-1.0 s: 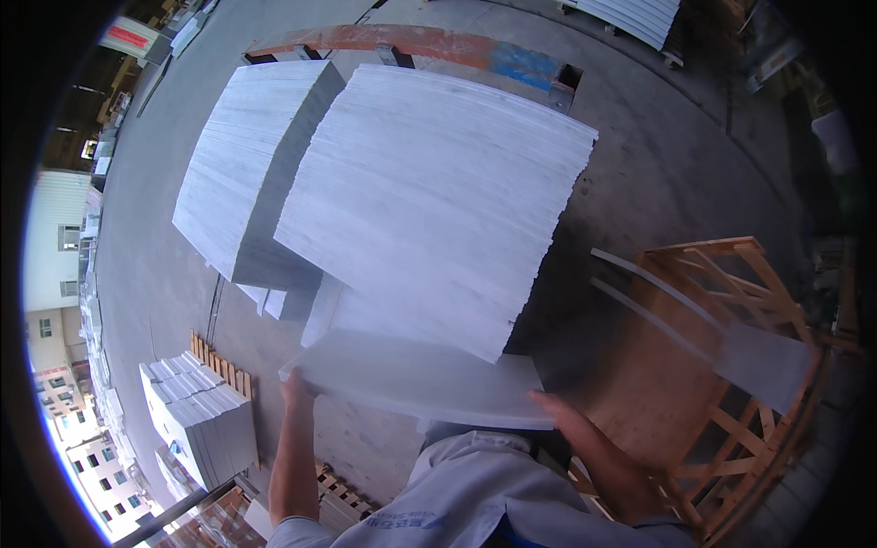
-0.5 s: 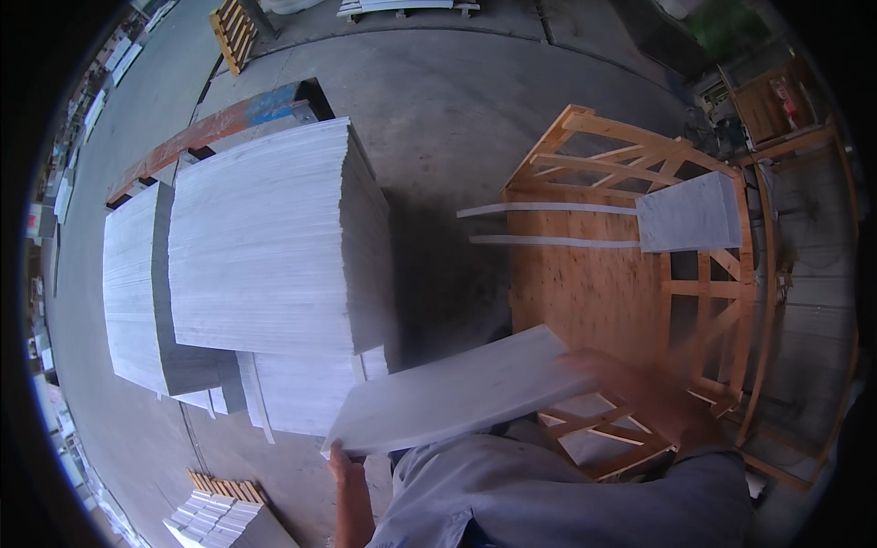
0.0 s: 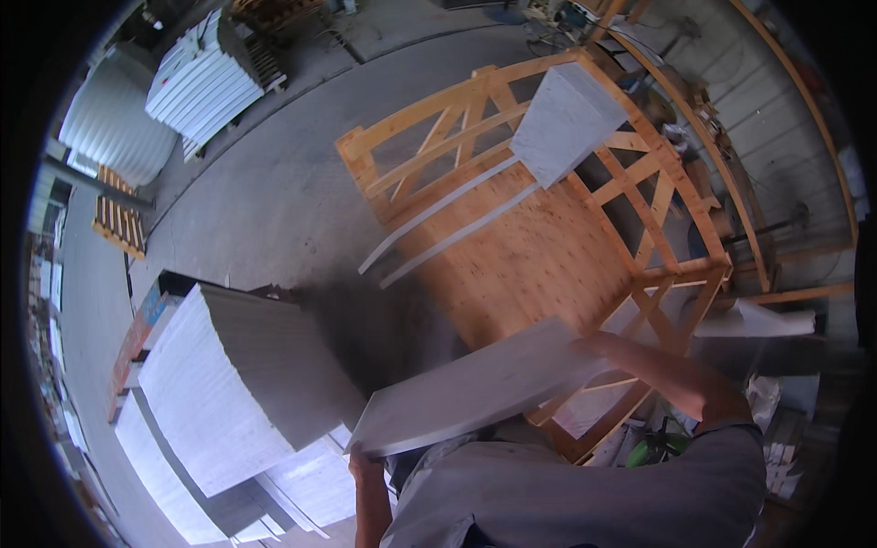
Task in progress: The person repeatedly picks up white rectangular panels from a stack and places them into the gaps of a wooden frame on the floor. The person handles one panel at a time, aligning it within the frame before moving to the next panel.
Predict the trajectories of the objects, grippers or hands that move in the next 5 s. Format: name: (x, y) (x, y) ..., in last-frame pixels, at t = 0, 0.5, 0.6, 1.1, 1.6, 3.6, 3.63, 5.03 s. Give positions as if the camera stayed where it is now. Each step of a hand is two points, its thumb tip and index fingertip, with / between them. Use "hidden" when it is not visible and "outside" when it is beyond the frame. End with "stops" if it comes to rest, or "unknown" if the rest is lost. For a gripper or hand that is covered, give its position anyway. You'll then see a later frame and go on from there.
white rectangular stone panels: (477, 389) (508, 322) (509, 308) (526, 258) (564, 232) (551, 171) (548, 173) (546, 139)
left hand: (357, 442)/(359, 438) (372, 311)/(369, 314) (380, 286)/(376, 290) (412, 217)/(403, 225) (463, 185)/(453, 194) (515, 171)/(510, 176) (510, 169)/(505, 173) (533, 122)/(528, 131)
right hand: (569, 344)/(571, 351) (615, 336)/(607, 346) (617, 333)/(609, 344) (626, 306)/(618, 322) (649, 272)/(641, 287) (604, 191)/(605, 200) (599, 197)/(599, 207) (582, 163)/(577, 183)

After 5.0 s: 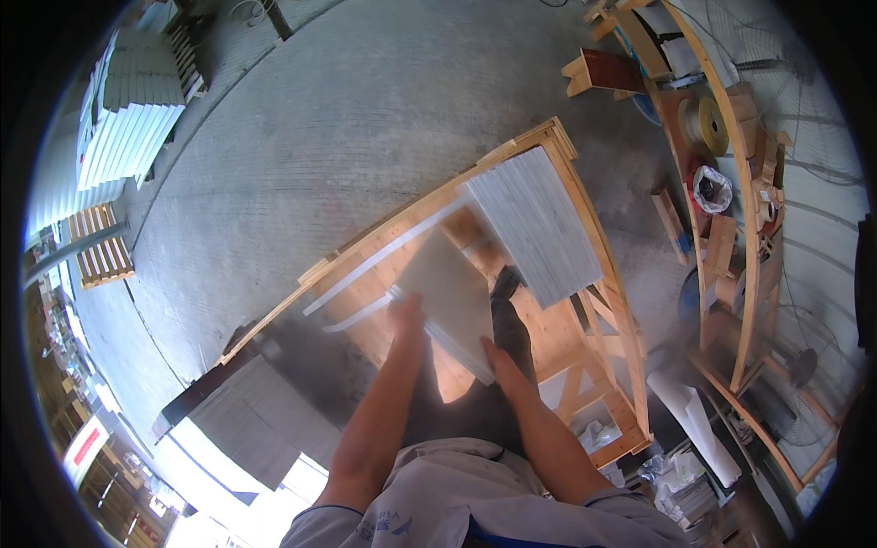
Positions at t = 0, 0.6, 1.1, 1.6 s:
white rectangular stone panels: (448, 295) (462, 280) (464, 277) (482, 261)
left hand: (420, 296)/(415, 299) (436, 243)/(430, 249) (438, 234)/(430, 243) (449, 216)/(448, 216)
right hand: (489, 341)/(482, 349) (496, 304)/(489, 313) (497, 299)/(491, 303) (530, 326)/(519, 341)

